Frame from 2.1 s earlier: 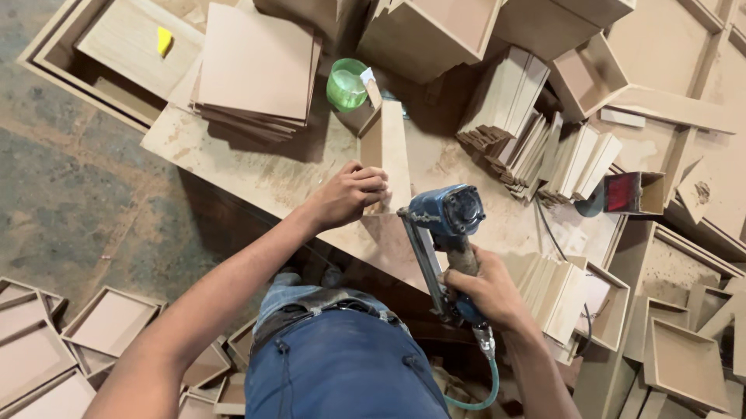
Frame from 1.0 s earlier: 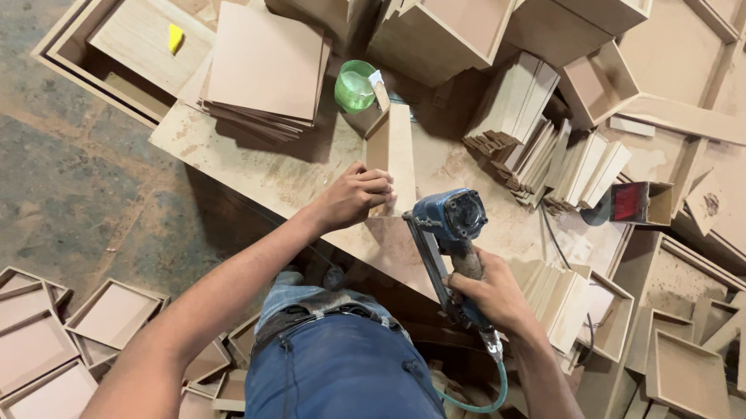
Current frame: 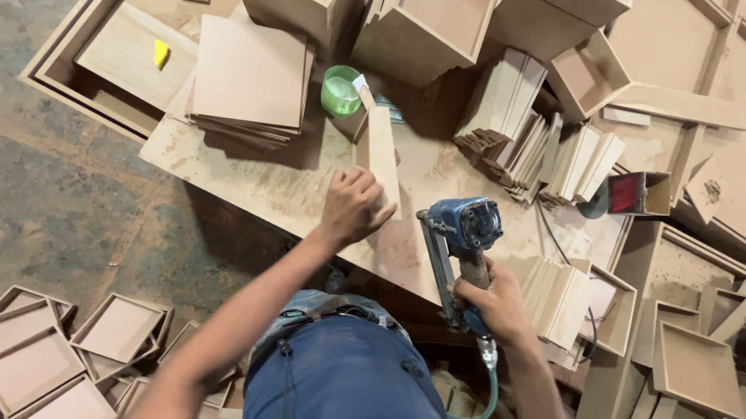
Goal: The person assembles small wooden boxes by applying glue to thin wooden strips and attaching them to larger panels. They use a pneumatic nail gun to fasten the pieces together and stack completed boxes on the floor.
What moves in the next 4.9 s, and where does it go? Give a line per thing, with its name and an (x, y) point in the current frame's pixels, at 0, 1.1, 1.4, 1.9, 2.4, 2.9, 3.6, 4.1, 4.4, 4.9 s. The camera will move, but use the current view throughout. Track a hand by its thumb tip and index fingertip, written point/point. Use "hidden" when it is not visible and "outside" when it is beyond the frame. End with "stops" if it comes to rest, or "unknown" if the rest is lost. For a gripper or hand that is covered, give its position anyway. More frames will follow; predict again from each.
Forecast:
blue pneumatic nail gun: (463, 256) (470, 247) (468, 245) (478, 252) (478, 252) (478, 252) (478, 252) (478, 252) (467, 243) (469, 245)
shallow square wooden box: (378, 161) (391, 194) (386, 195) (385, 196) (386, 192) (385, 192) (387, 192) (387, 192) (384, 190) (376, 190)
left hand: (387, 204)/(374, 188) (392, 199)/(405, 193) (390, 203)/(411, 193) (372, 203)/(407, 192) (377, 236)/(386, 218) (394, 251)/(397, 242) (394, 251)/(397, 243) (395, 249)/(399, 240) (391, 247)/(396, 237) (368, 234)/(384, 230)
right hand: (455, 284)/(456, 264) (444, 253)/(479, 239) (439, 248)/(475, 233) (408, 253)/(412, 236) (406, 251)/(408, 238) (407, 251)/(408, 242) (414, 252)/(410, 242) (415, 251)/(411, 239) (435, 252)/(468, 231) (456, 257)/(462, 257)

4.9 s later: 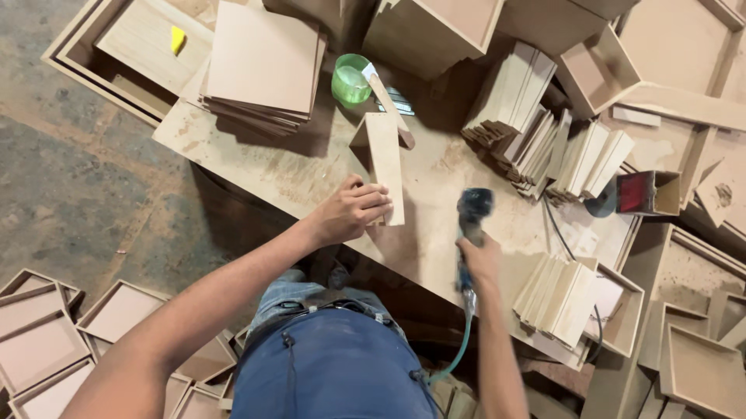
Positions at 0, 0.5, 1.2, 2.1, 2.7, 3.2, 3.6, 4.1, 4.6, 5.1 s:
blue pneumatic nail gun: (472, 230) (430, 252) (433, 250) (454, 241) (438, 258) (435, 254) (436, 251) (455, 253) (456, 225) (494, 239)
shallow square wooden box: (380, 169) (376, 163) (377, 163) (375, 165) (376, 164) (376, 162) (375, 161) (377, 162) (371, 168) (400, 189)
left hand: (371, 213)/(386, 209) (371, 207)/(386, 208) (375, 210)/(386, 208) (373, 206)/(380, 207) (366, 207)/(380, 207) (367, 207)/(382, 204) (368, 201)/(381, 202) (375, 203)/(381, 204) (388, 184)/(349, 130) (347, 194)/(342, 153)
right hand: (459, 243)/(465, 243) (429, 286)/(429, 266) (433, 280)/(433, 260) (441, 266)/(453, 259) (435, 288)/(437, 269) (436, 285)/(436, 266) (437, 281)/(438, 265) (447, 279)/(453, 266) (432, 232)/(459, 210) (463, 219)/(438, 211)

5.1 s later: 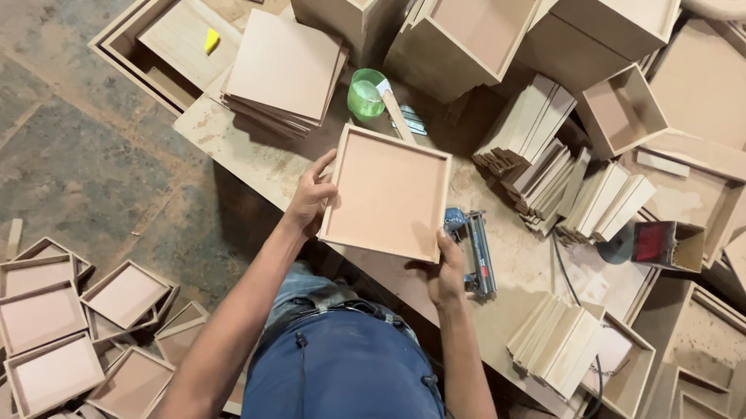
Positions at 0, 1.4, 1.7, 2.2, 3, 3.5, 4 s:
blue pneumatic nail gun: (470, 247) (470, 247) (470, 247) (470, 247) (449, 241) (444, 274) (414, 262)
shallow square wooden box: (387, 194) (385, 187) (385, 187) (384, 183) (379, 182) (373, 176) (371, 173)
left hand: (334, 193)/(336, 155) (382, 246)/(384, 232) (380, 244)/(384, 231) (381, 240)/(383, 231) (373, 239)/(378, 228) (355, 222)/(370, 218) (355, 220)/(366, 220)
right hand: (444, 231)/(422, 221) (392, 242)/(396, 231) (394, 242)/(397, 233) (392, 242)/(395, 233) (429, 251)/(460, 226) (439, 298)/(444, 298) (415, 288)/(424, 290)

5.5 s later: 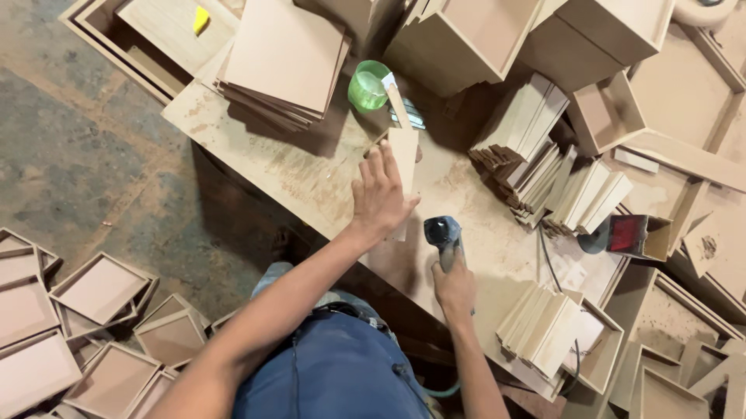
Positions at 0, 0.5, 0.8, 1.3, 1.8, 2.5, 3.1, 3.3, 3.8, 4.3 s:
blue pneumatic nail gun: (448, 250) (472, 256) (492, 268) (492, 268) (492, 268) (466, 257) (459, 268) (448, 258) (451, 252) (458, 253)
shallow square wooden box: (397, 183) (406, 195) (398, 191) (407, 184) (405, 188) (402, 188) (386, 174) (385, 168) stops
left hand: (413, 204)/(383, 149) (404, 200)/(419, 180) (404, 197)/(423, 194) (404, 246)/(409, 235) (399, 246)/(406, 236) (397, 234)/(405, 229) (374, 217)/(391, 212) (376, 214)/(389, 210) stops
right hand: (436, 264)/(457, 250) (447, 248)/(460, 227) (429, 239)/(430, 220) (435, 241)/(434, 229) (430, 241)/(434, 231) (441, 260)/(470, 243) (457, 287)/(458, 289) (444, 274)/(450, 281) (450, 269)/(453, 276) (454, 264)/(457, 269)

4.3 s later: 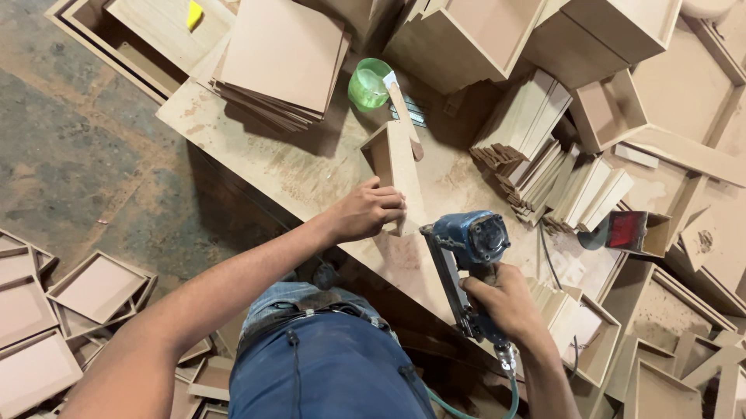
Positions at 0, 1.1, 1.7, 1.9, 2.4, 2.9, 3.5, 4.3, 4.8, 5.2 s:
blue pneumatic nail gun: (469, 268) (506, 297) stops
shallow square wooden box: (395, 175) (420, 233) (388, 303) (373, 352) (306, 365) (269, 393) (310, 358) outside outside outside
left hand: (385, 222)/(400, 218) (377, 235)/(374, 171) (295, 233)/(320, 219) (308, 246)/(321, 233) (267, 325)/(214, 271) (224, 357)/(177, 318) (313, 353)/(310, 348) (371, 417)/outside outside (176, 413)/(173, 417)
right hand: (465, 279)/(467, 284) (463, 242)/(458, 230) (432, 314)/(447, 278) (403, 366)/(398, 367) (390, 316)/(397, 258) (364, 305)/(358, 264) (358, 299)/(349, 287) (380, 322)/(382, 313) (341, 340)/(347, 334) (333, 324)/(341, 321)

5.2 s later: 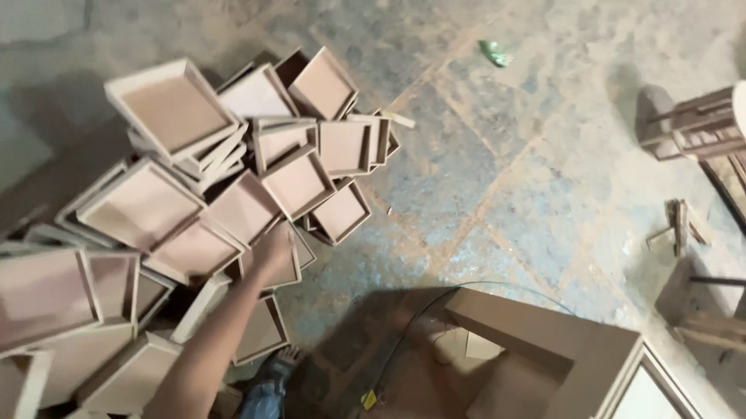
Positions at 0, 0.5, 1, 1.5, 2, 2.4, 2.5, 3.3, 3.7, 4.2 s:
thin wooden strip: hidden hidden hidden hidden outside outside outside (472, 414) outside outside
left hand: (292, 233)/(282, 226) outside outside outside outside outside outside outside outside outside
right hand: (383, 395)/(381, 402) outside outside outside outside outside outside outside outside outside

